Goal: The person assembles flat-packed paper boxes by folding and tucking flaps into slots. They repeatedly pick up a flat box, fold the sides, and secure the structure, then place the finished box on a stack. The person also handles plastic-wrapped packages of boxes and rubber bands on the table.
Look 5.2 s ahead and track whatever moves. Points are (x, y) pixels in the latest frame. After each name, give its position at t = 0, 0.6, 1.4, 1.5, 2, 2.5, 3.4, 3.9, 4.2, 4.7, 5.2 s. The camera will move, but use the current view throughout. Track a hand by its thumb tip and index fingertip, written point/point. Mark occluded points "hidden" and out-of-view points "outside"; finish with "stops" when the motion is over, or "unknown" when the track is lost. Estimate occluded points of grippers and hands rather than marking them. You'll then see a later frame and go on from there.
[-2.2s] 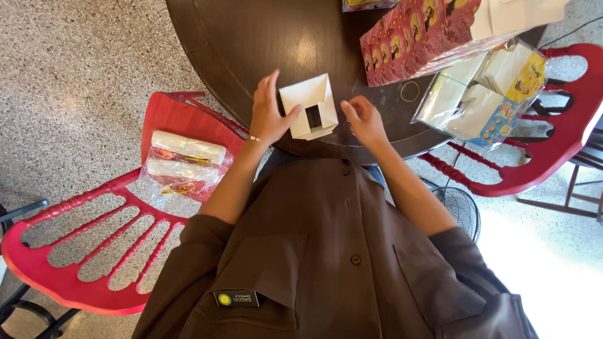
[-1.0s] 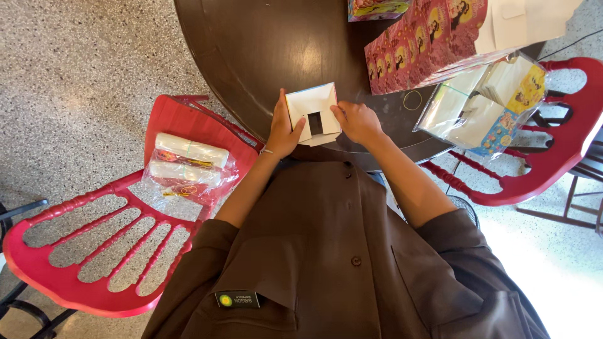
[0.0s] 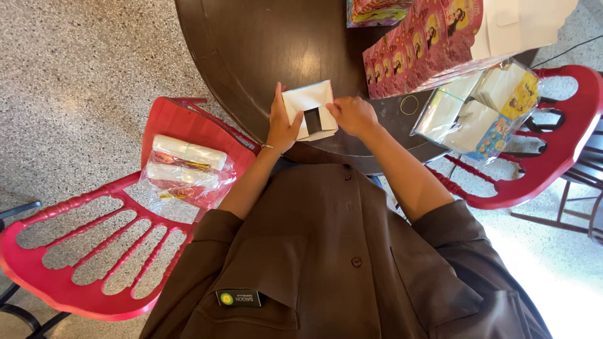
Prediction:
small folded paper box: (310, 110) (309, 109) (315, 140) (315, 137) (315, 132) (317, 132) (320, 133) (320, 133) (322, 134) stops
left hand: (301, 112)/(277, 85) (293, 105)/(272, 84) (307, 141)/(314, 112) (306, 138)/(308, 109) (309, 139)/(301, 110) (313, 140)/(302, 110) (306, 159)/(313, 126) (307, 158)/(313, 125) (308, 158)/(312, 125) (310, 158)/(312, 125) (308, 161)/(327, 104)
right hand: (326, 106)/(337, 114) (333, 106)/(340, 113) (336, 177)/(326, 162) (330, 171)/(324, 160) (324, 139)/(334, 145) (325, 139)/(336, 144) (333, 131)/(340, 132) (333, 131)/(338, 132) (338, 131)/(342, 131) (334, 130)/(339, 130) (337, 134)/(344, 130)

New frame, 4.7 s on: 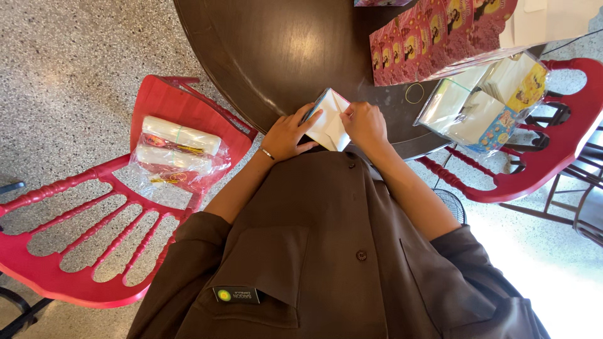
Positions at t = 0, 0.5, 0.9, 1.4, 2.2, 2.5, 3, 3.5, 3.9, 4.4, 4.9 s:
small folded paper box: (329, 120) (331, 125) (335, 122) (333, 121) (332, 120) (331, 118) (333, 112) (329, 111) (347, 74) (335, 44) (371, 6)
left hand: (316, 146)/(321, 110) (314, 148)/(338, 88) (316, 147)/(333, 93) (319, 147)/(330, 91) (320, 148)/(329, 93) (322, 146)/(328, 91) (323, 142)/(325, 87) (320, 142)/(330, 94) (306, 134)/(288, 84) (328, 94)/(324, 63) (345, 75)/(346, 60)
right hand: (342, 116)/(348, 117) (347, 121)/(354, 117) (349, 110)/(358, 108) (344, 105)/(352, 106) (336, 111)/(339, 106) (332, 110)/(348, 84) (341, 106)/(351, 79) (343, 100)/(354, 73) (342, 110)/(338, 94) (355, 118)/(352, 111) (469, 144)/(490, 140)

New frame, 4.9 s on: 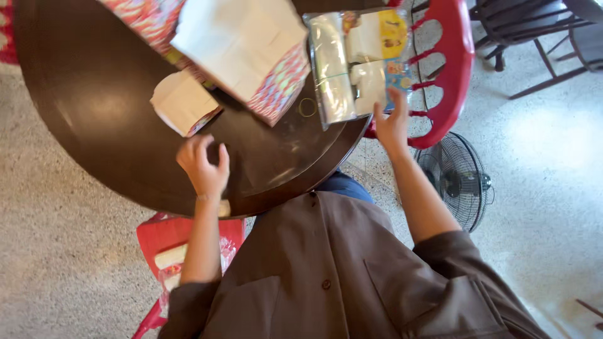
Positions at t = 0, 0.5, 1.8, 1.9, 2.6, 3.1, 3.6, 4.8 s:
clear plastic package with sleeves: (358, 66) (363, 65) (284, 216) (259, 230) (194, 171) (201, 150) (228, 165) (203, 154)
stack of blue and yellow flat boxes: (379, 62) (381, 64) (305, 202) (276, 215) (212, 172) (208, 133) (235, 150) (215, 143)
left hand: (223, 145)/(213, 138) (331, 122)/(315, 104) (249, 247)/(250, 237) (227, 268)/(224, 258) (128, 194)/(144, 177) (184, 174)/(212, 179) (219, 184)/(230, 176) (159, 159)/(167, 165)
right hand: (378, 107)/(391, 91) (385, 86)/(382, 90) (298, 176)/(301, 153) (275, 184)/(276, 163) (237, 180)/(229, 165) (238, 137)/(231, 117) (262, 144)/(242, 121) (259, 153)/(246, 133)

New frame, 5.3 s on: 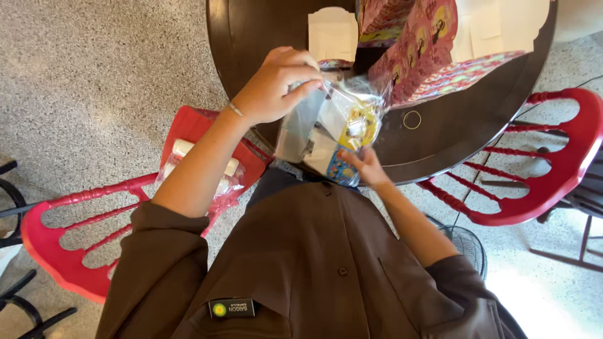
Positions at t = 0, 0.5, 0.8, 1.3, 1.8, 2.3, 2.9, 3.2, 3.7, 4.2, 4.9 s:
clear plastic package with sleeves: (332, 130) (292, 118) (290, 120) (288, 124) (290, 124) (300, 124) (312, 109) (318, 105) (325, 115) (324, 124) (311, 119)
stack of blue and yellow flat boxes: (343, 137) (319, 138) (318, 138) (326, 142) (329, 143) (331, 147) (333, 140) (328, 138) (336, 136) (339, 148) (409, 195)
left hand: (315, 83)/(315, 83) (331, 106)/(333, 104) (303, 110)/(310, 89) (275, 153)/(273, 152) (271, 146)/(268, 143) (272, 142)/(271, 134) (269, 122)/(264, 109) (273, 105)/(262, 90) (280, 107)/(256, 85) (279, 149)/(289, 114) (274, 150)/(279, 109)
right hand: (342, 154)/(342, 144) (375, 112)/(364, 108) (322, 92)/(326, 87) (329, 124)/(344, 95) (332, 126)/(350, 109) (338, 140)/(360, 123) (354, 147)/(364, 127) (354, 148)/(360, 131) (365, 134)/(367, 129) (365, 161)/(363, 154) (429, 231)/(432, 220)

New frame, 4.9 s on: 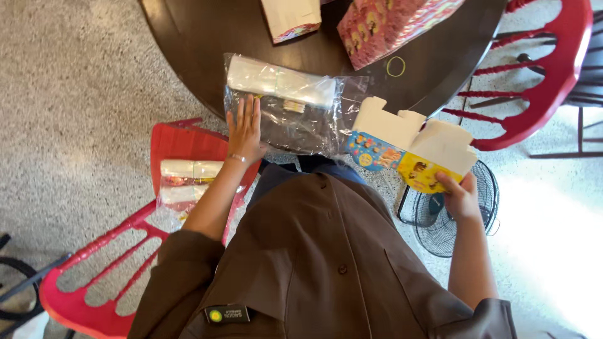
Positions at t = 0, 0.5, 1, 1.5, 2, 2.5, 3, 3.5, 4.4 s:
clear plastic package with sleeves: (290, 105) (267, 120) stops
stack of blue and yellow flat boxes: (411, 146) (374, 109) (272, 87) (258, 114) (250, 121) (244, 127) (276, 117) (164, 93) (167, 76)
thin rubber band: hidden hidden hidden hidden (292, 123) (314, 146) (335, 145) (318, 150) (293, 127)
left hand: (264, 142)/(256, 100) (291, 150)/(269, 109) (227, 100)/(227, 83) (232, 108)/(232, 100) (219, 119)/(220, 108) (212, 133)/(208, 113) (251, 137)/(240, 117) (120, 113)/(135, 86) (130, 92)/(148, 72)
right hand: (441, 175)/(441, 163) (414, 175)/(386, 149) (313, 140)/(310, 117) (252, 140)/(245, 135) (289, 139)/(298, 123) (319, 162)/(314, 154) (336, 151)/(341, 141) (316, 148)/(310, 154) (337, 130)/(335, 127)

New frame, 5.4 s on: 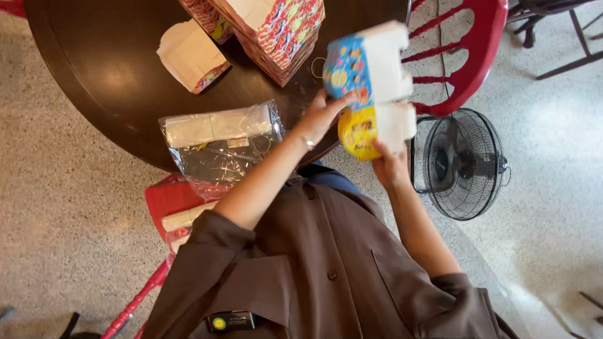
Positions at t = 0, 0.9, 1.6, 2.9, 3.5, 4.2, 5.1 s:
clear plastic package with sleeves: (223, 146) (225, 144) (231, 133) (214, 206) (256, 171) (232, 205) (92, 289)
stack of blue and yellow flat boxes: (370, 90) (369, 26) stops
left hand: (351, 95)/(348, 84) (284, 171)/(272, 142) (304, 143)/(295, 142) (147, 209)/(146, 214) (236, 195)/(229, 180) (196, 250)/(209, 240) (129, 315)/(123, 315)
right hand: (376, 141)/(383, 121) (377, 79)/(384, 69) (316, 83)/(320, 82) (268, 176)/(253, 175) (301, 180)/(294, 159) (298, 158)/(286, 172) (104, 242)/(97, 247)

